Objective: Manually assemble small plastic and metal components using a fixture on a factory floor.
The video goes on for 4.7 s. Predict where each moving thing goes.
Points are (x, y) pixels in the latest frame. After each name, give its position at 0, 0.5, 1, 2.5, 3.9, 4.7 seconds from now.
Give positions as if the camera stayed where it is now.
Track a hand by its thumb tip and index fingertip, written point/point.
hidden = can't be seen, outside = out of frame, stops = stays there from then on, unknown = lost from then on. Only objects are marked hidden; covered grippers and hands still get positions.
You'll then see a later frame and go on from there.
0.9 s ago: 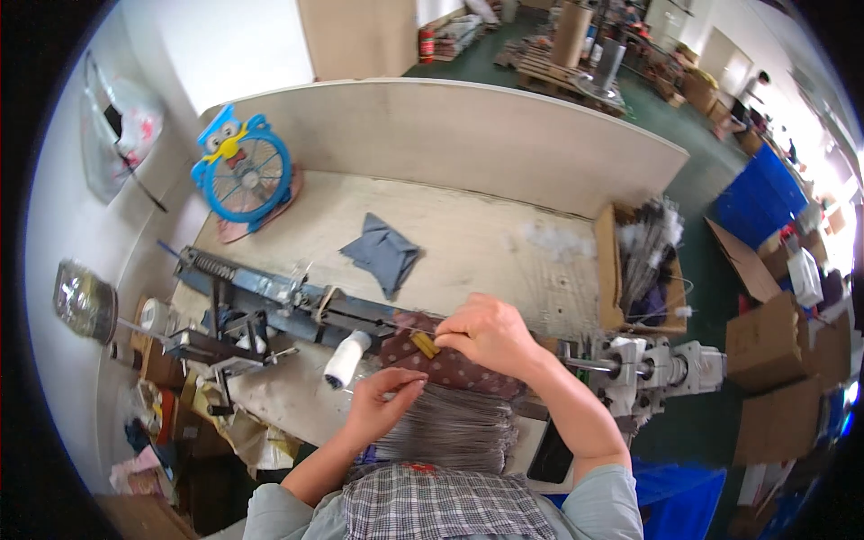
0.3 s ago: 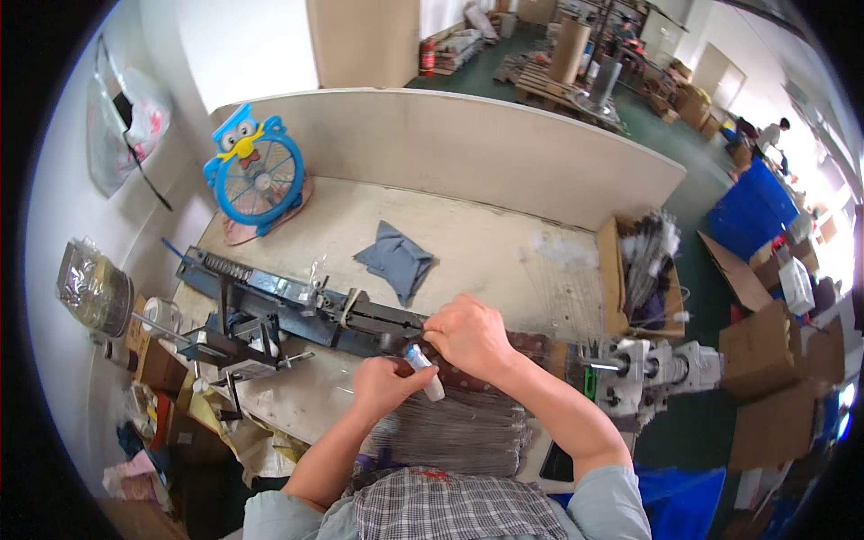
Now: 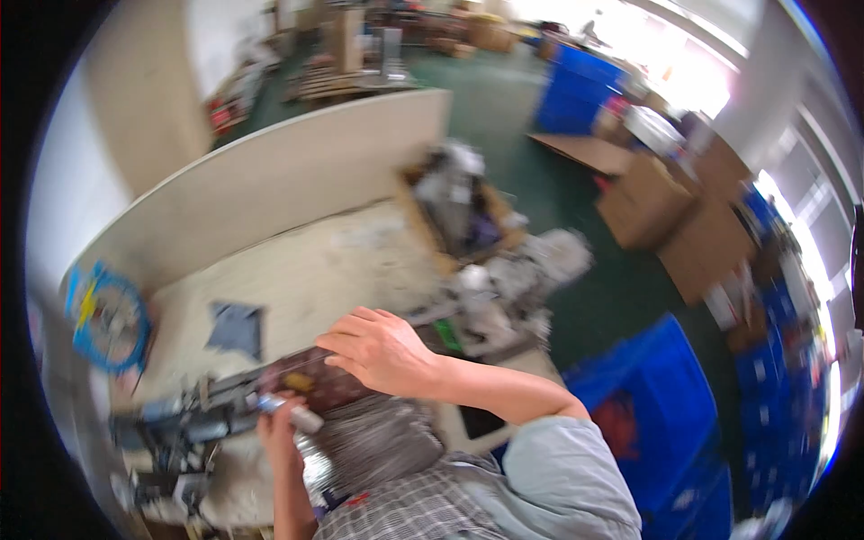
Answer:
red plastic bag: (614, 425) (611, 420) (676, 312) (187, 502) hidden hidden
white thread spool: (292, 412) (272, 410) (278, 417) stops
left hand: (287, 401)/(287, 395) (277, 404)/(270, 400) (267, 457)/(261, 445) (192, 486)/(195, 486) (215, 471)/(207, 466) outside
right hand: (337, 361)/(328, 343) (628, 401)/(642, 399) (659, 344)/(660, 334) (307, 516)/(314, 510) (311, 518)/(317, 515) (293, 525)/(304, 523)

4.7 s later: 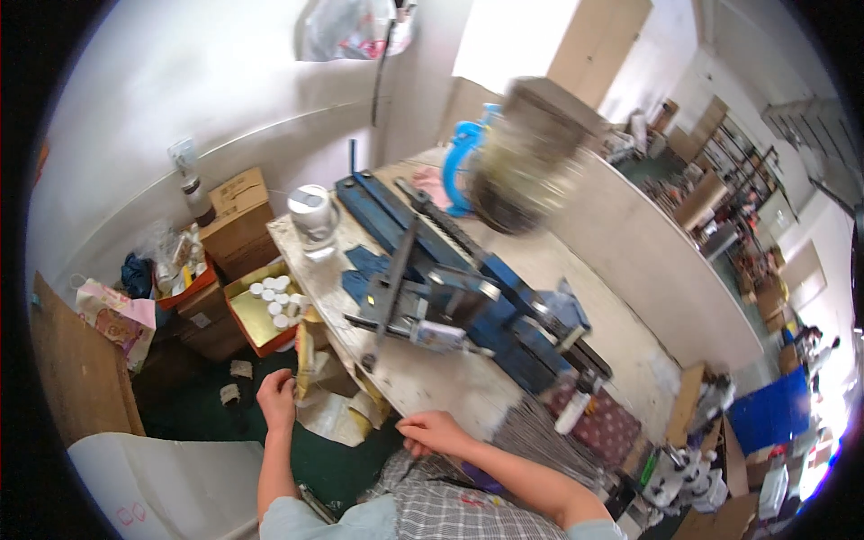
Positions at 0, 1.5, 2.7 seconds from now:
small brass tool: hidden (632, 414) (612, 397)
small white plastic piece: hidden (605, 414) (601, 392)
left hand: (289, 380)/(288, 376) (601, 420)/(601, 427) (589, 384)/(600, 394)
right hand: (402, 432)/(401, 438) (638, 422)/(640, 413) (616, 400)/(615, 394)

